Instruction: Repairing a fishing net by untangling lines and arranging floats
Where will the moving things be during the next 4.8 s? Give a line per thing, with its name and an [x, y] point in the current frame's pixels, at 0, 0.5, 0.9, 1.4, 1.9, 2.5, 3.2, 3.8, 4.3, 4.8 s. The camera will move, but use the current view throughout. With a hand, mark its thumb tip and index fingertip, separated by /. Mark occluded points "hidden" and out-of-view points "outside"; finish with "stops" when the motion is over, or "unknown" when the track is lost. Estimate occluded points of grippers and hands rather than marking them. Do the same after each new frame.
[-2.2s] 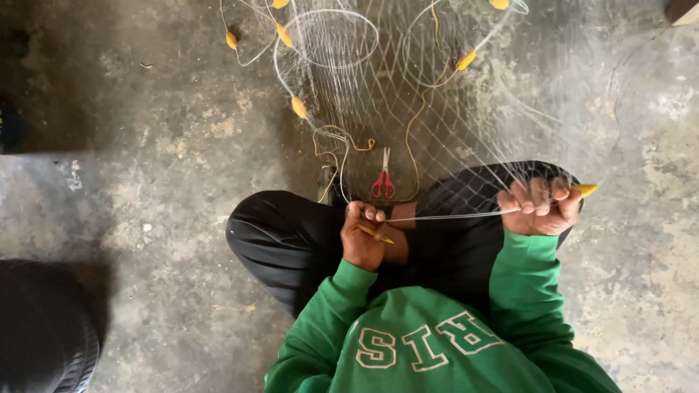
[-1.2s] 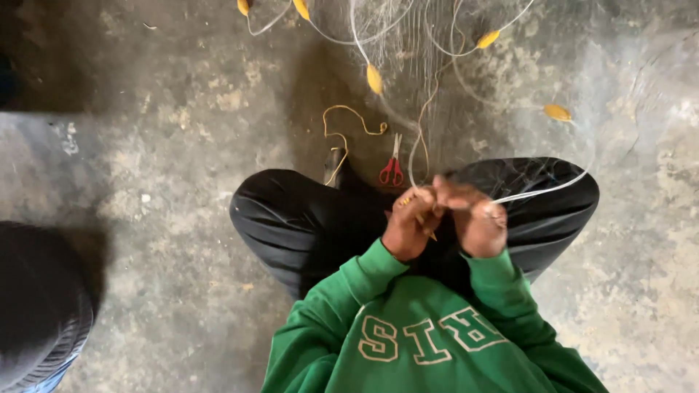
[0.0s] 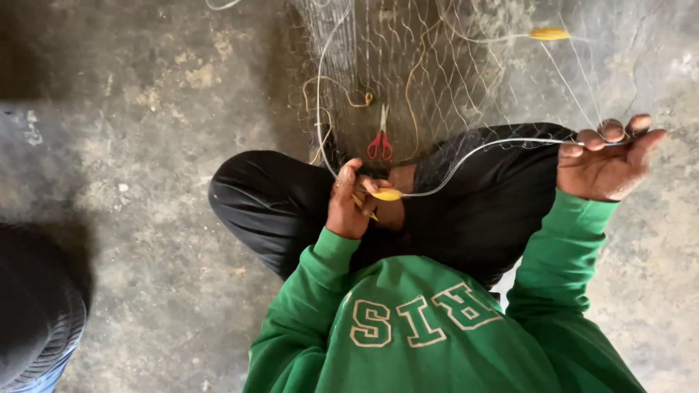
clear fishing net with yellow floats: [431, 93] [397, 99] [385, 101] [398, 96] [419, 107] [454, 94] [410, 102] [427, 100] [405, 88] [375, 89]
yellow netting needle: [363, 206] [384, 214] [377, 214] [375, 213] [373, 213] [374, 208] [412, 203] [359, 186] [359, 206] [373, 206]
left hand: [347, 170]/[361, 163] [369, 176]/[385, 173] [355, 175]/[371, 168] [354, 184]/[369, 178] [375, 183]/[366, 189] [369, 177]/[369, 178] [413, 167]/[422, 168] [342, 165]/[343, 166] [352, 184]/[353, 187] [372, 179]/[373, 184]
right hand: [659, 134]/[640, 123] [463, 190]/[422, 166] [506, 201]/[484, 208] [424, 184]/[414, 188] [595, 135]/[584, 129] [610, 128]/[599, 122] [481, 190]/[464, 164] [574, 155]/[539, 153] [629, 135]/[603, 127] [475, 180]/[420, 151]

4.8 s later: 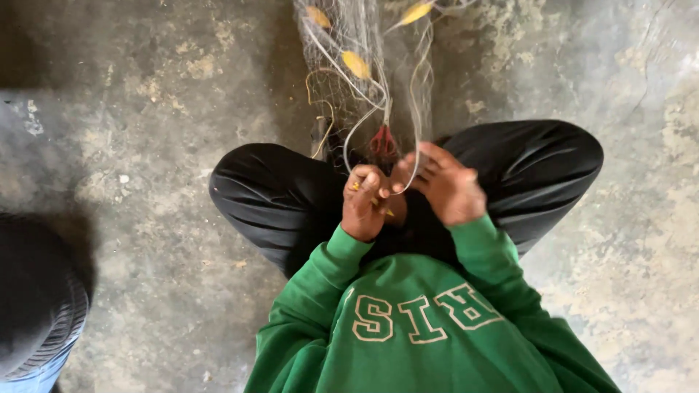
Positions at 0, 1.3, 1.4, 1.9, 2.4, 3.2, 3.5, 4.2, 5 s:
clear fishing net with yellow floats: [377, 82] [425, 84] [411, 90] [429, 93] [514, 79] [419, 96] [445, 104] [421, 75] [485, 96]
yellow netting needle: [374, 201] [378, 214] [395, 209] [386, 212] [352, 207] hidden hidden [405, 150] [405, 150]
left hand: [373, 174]/[373, 179] [374, 197]/[383, 190] [403, 201]/[419, 203] [384, 187]/[389, 193] [330, 177]/[332, 180] [416, 89]/[477, 120] [410, 82]/[435, 87] [198, 136]/[225, 127] [412, 103]/[437, 116]
right hand: [477, 176]/[422, 146] [585, 134]/[545, 117] [527, 151]/[478, 137] [515, 164]/[495, 188] [626, 154]/[609, 154] [482, 178]/[459, 189] [533, 182]/[506, 188] [695, 154]/[675, 135] [576, 176]/[554, 186]

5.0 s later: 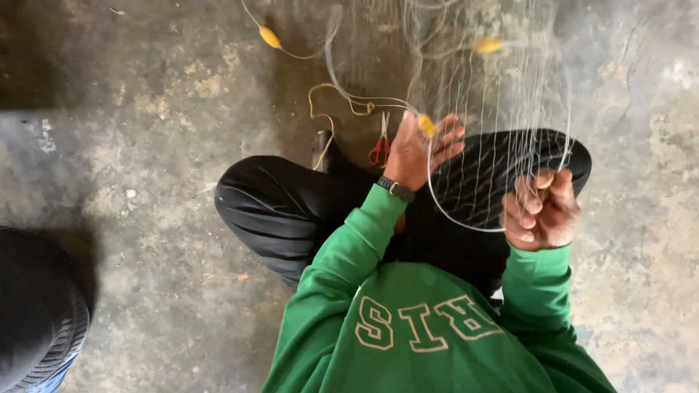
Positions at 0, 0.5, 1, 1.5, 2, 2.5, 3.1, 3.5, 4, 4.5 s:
clear fishing net with yellow floats: [475, 104] [433, 93] [447, 95] [435, 95] [434, 95] [431, 87] [413, 80] [384, 63] [374, 71] [439, 81]
left hand: [407, 113]/[431, 125] [379, 190]/[381, 189] [441, 197]/[442, 191] [350, 179]/[345, 177] [364, 186]/[360, 178] [347, 175]/[358, 170] [369, 175]/[389, 168] [363, 181]/[361, 195] [341, 169]/[347, 177] [357, 171]/[358, 176]
right hand: [564, 175]/[543, 184] [669, 126]/[643, 121] [485, 177]/[459, 174] [624, 151]/[594, 156] [661, 144]/[632, 137] [622, 147]/[606, 146] [411, 215]/[401, 210] [411, 213]/[398, 204] [418, 221]/[405, 218] [565, 163]/[560, 155]

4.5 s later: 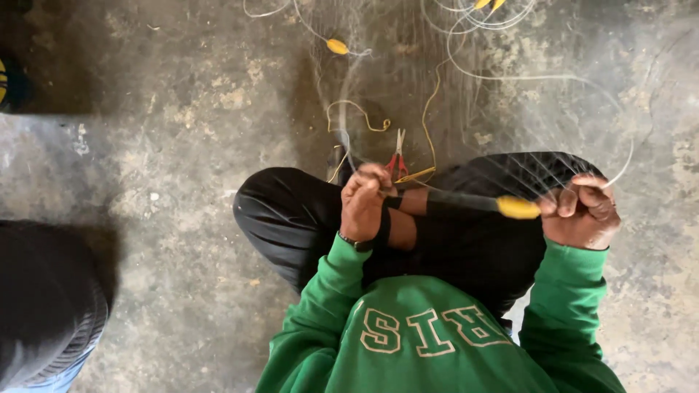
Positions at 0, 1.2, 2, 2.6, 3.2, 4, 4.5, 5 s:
clear fishing net with yellow floats: [459, 104] [409, 103] [428, 121] [451, 119] [429, 117] [438, 122] [421, 117] [437, 123]
left hand: [372, 188]/[374, 193] [415, 201]/[422, 194] [343, 185]/[351, 176] [345, 188]/[352, 183] [408, 200]/[420, 195] [364, 201]/[362, 188] [415, 196]/[410, 199] [368, 163]/[367, 164]
right hand: [585, 191]/[580, 182] [445, 203]/[430, 197] [513, 193]/[499, 192] [601, 167]/[575, 171] [477, 195]/[438, 189] [588, 163]/[559, 179] [455, 209]/[444, 194] [509, 227]/[472, 236]

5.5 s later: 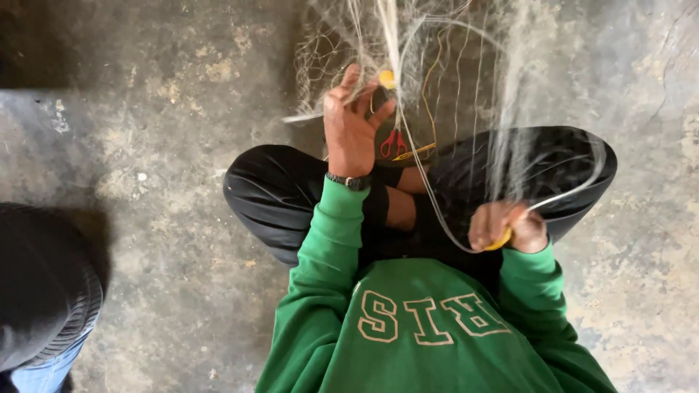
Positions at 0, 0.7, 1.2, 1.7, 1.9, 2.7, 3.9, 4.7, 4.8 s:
clear fishing net with yellow floats: [448, 104] [453, 80] [437, 84] [451, 100] [452, 101] [446, 96] [399, 79] [401, 84] [404, 84]
left hand: [336, 102]/[347, 91] [347, 124]/[372, 130] [284, 127]/[297, 117] [341, 138]/[344, 117] [406, 116]/[403, 95] [413, 189]/[414, 159] [435, 180]/[435, 159] [423, 171]/[414, 154] [421, 169]/[414, 153]
right hand: [519, 215]/[497, 236] [630, 168]/[597, 168] [658, 186]/[632, 153] [534, 219]/[493, 187] [515, 230]/[477, 198] [686, 166]/[662, 129] [446, 141]/[435, 125] [458, 142]/[459, 137] [431, 171]/[439, 144]

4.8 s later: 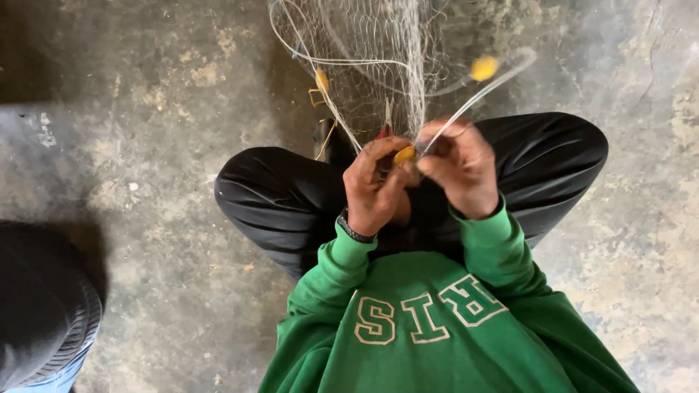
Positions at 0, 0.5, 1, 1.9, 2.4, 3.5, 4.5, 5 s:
clear fishing net with yellow floats: [388, 76] [395, 81] [368, 76] [410, 77] [426, 83] [433, 82] [405, 80] [407, 86]
left hand: [410, 162]/[402, 146] [420, 174]/[405, 159] [403, 160]/[400, 162] [313, 148]/[293, 146] [383, 156]/[400, 163] [299, 154]/[309, 155] [409, 209]/[407, 199] [399, 137]/[392, 152]
right hand: [420, 163]/[427, 136] [446, 134]/[450, 120] [428, 139]/[421, 135] [508, 135]/[488, 126] [477, 165]/[456, 157] [651, 147]/[646, 141] [513, 116]/[495, 112] [453, 196]/[446, 210]

